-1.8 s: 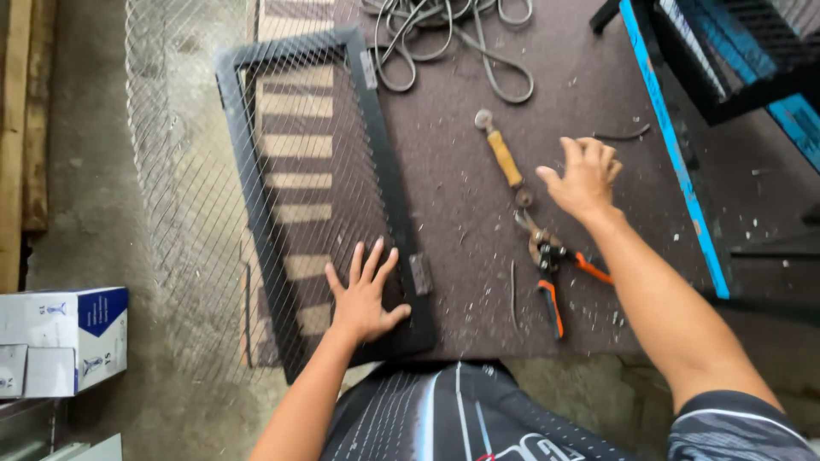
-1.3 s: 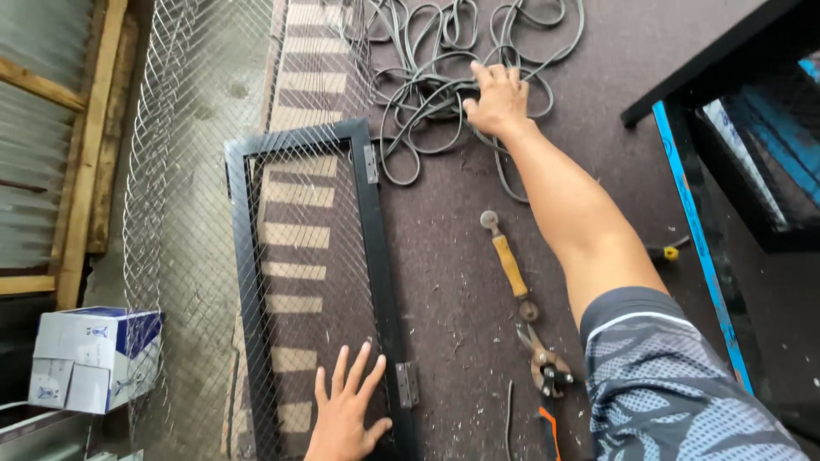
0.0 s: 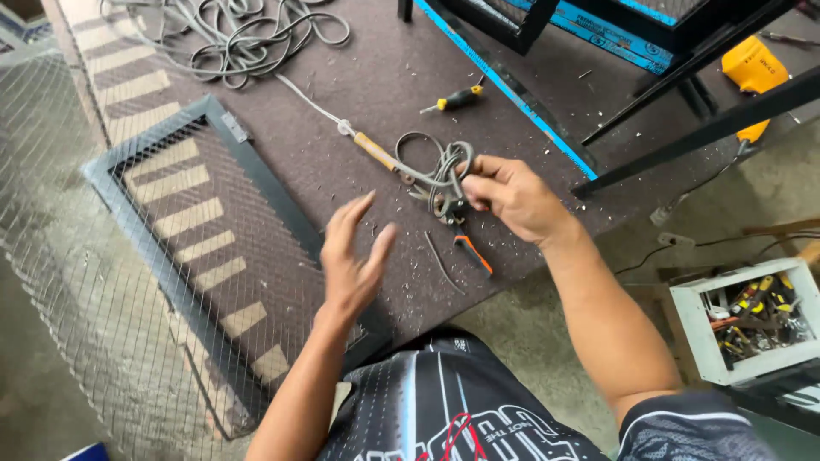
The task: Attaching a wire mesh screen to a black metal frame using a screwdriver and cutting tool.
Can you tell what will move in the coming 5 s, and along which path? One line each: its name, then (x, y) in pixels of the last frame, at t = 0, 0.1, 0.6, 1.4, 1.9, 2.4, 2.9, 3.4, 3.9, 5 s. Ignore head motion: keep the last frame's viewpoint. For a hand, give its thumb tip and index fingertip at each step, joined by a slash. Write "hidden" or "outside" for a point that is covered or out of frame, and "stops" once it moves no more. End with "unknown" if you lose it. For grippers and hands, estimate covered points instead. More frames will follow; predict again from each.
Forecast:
gray rubber spline cord: (446, 166) (442, 175) (398, 191) (362, 185) (355, 195) (460, 281) (469, 256) (477, 313) (377, 259) (357, 205)
left hand: (391, 230)/(370, 196) (445, 187)/(433, 176) (182, 70)/(218, 81) (316, 192)/(284, 209) (305, 128)/(332, 145) (469, 353)/(495, 200) (412, 176)/(379, 104) (399, 226)/(404, 184) (378, 252)/(389, 239) outside
right hand: (471, 180)/(455, 174) (450, 205)/(445, 200) (573, 220)/(573, 241) (421, 168)/(426, 158) (650, 248)/(612, 277) (471, 266)/(489, 169) (492, 294)/(468, 308) (513, 292)/(503, 285) (393, 279)/(392, 285) (747, 259)/(747, 267)

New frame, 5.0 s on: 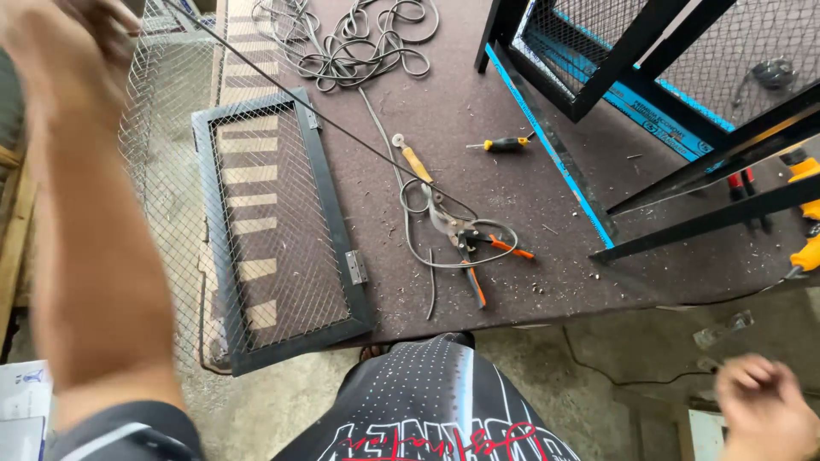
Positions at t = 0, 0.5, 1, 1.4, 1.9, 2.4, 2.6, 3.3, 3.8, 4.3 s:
gray rubber spline cord: (397, 173) (434, 286) (469, 187) (436, 218) (428, 231) (428, 230) (443, 233) (474, 250) (470, 247) (454, 244)
left hand: (111, 18)/(146, 48) (242, 53)/(242, 50) (363, 172)/(349, 142) (399, 296)/(387, 259) (401, 318)/(393, 273) (390, 318)/(389, 305) (392, 320)/(388, 312) (391, 328)/(401, 313) (396, 340)/(405, 317) (391, 339)/(392, 326)
right hand: (777, 363)/(775, 371) (749, 265)/(733, 274) unknown

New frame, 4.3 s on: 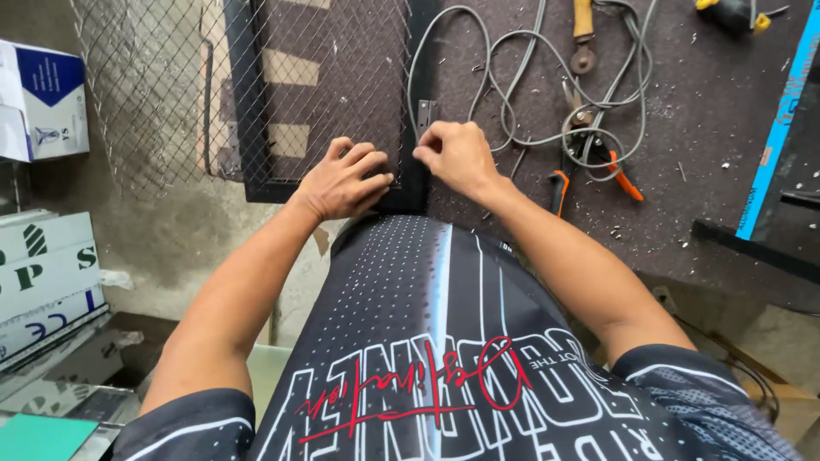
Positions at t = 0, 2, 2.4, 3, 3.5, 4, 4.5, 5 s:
gray rubber spline cord: (512, 102) (514, 109) (512, 104) (500, 92) (497, 86) stops
wooden-handled spline roller: (583, 18) hidden (483, 209) (430, 197) (421, 199) (430, 179) stops
left hand: (383, 192)/(389, 179) (409, 199)/(401, 170) (414, 175)/(408, 150) (410, 142)/(407, 121) (403, 137)/(399, 106) (404, 166)/(404, 122) (401, 163)/(401, 124) (403, 174)/(402, 130)

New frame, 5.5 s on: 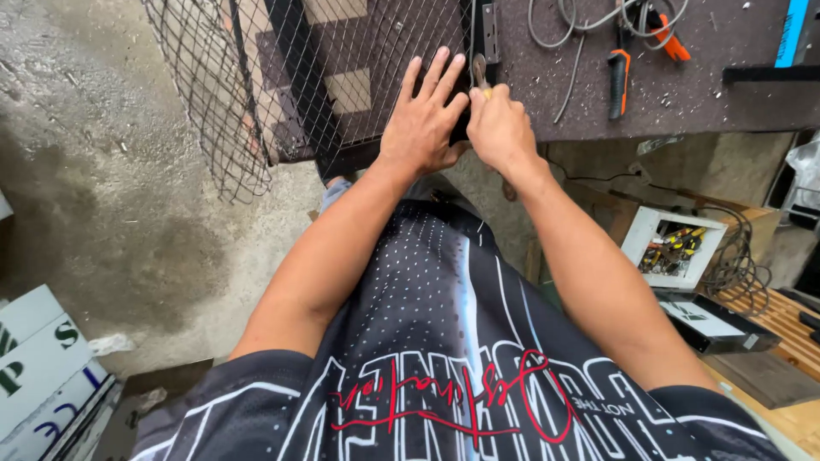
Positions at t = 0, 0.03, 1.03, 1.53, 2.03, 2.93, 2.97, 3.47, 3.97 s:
wooden-handled spline roller: (495, 125) (496, 130) (489, 130) (490, 116) (499, 129) (495, 100) (499, 113) (498, 107) (528, 141)
left hand: (455, 153)/(462, 99) (456, 151)/(461, 101) (460, 122)/(461, 89) (461, 123)/(462, 79) (457, 130)/(462, 82) (468, 139)/(468, 73) (463, 141)/(468, 76) (461, 142)/(470, 81) (473, 139)/(468, 84)
right hand: (472, 97)/(489, 110) (473, 104)/(491, 113) (471, 102)/(490, 109) (472, 90)/(492, 97) (474, 89)/(494, 96) (475, 68)/(497, 75) (475, 75)/(498, 80) (474, 75)/(499, 79) (504, 98)/(516, 119)

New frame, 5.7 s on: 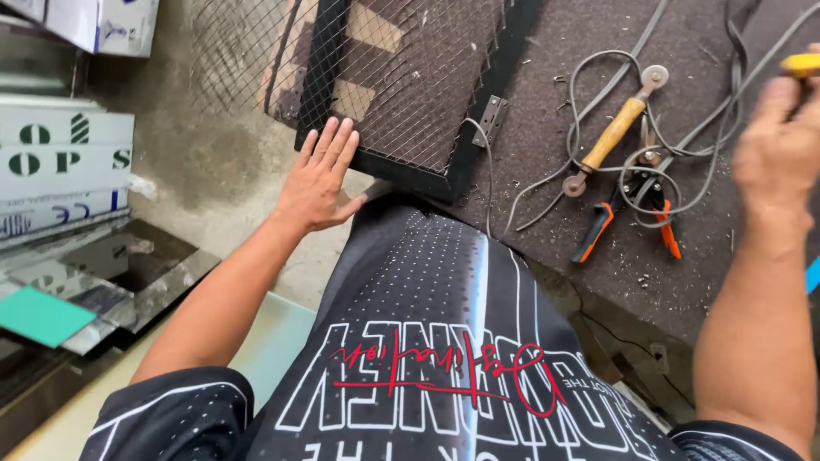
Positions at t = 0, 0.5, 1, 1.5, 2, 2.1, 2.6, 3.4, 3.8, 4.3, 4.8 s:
yellow and black screwdriver: (801, 64) (513, 145) (505, 100) (510, 113) (502, 127) (496, 126) (487, 123) (472, 121) (482, 120) (473, 141) (475, 146)
left hand: (364, 196)/(352, 132) (453, 111)/(467, 71) (456, 124)/(465, 75) (455, 134)/(467, 94) (460, 141)/(469, 90) (460, 140)/(469, 87) (462, 138)/(471, 85) (462, 125)/(467, 88) (462, 127)/(465, 93) (462, 127)/(463, 95) (459, 137)/(466, 93)
right hand: (766, 106)/(772, 84) (503, 155)/(514, 132) (489, 111)/(516, 107) (478, 129)/(504, 128) (493, 133)/(509, 120) (491, 133)/(500, 122) (488, 120)/(495, 123) (469, 123)/(491, 133) (479, 121)/(492, 123) (469, 147)/(485, 150) (471, 158)/(485, 137)

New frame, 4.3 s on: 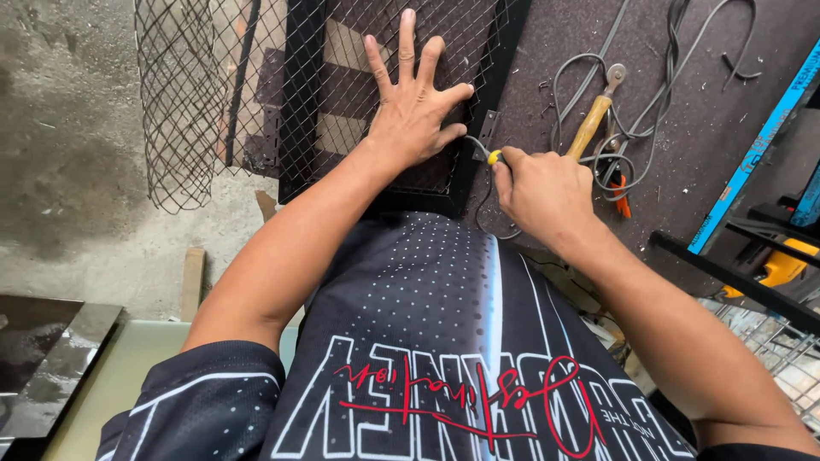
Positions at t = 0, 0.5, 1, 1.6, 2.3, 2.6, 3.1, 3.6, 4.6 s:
yellow and black screwdriver: (496, 158) (501, 164) (483, 156) (487, 150) (489, 141) (492, 138) (485, 135) (482, 137) (475, 137)
right hand: (496, 166)/(507, 165) (501, 179)/(509, 153) (483, 168)/(494, 151) (490, 153)/(493, 152) (495, 142)/(498, 145) (498, 137)/(501, 138) (490, 136)/(501, 136) (486, 137)/(497, 137) (479, 141)/(490, 143)

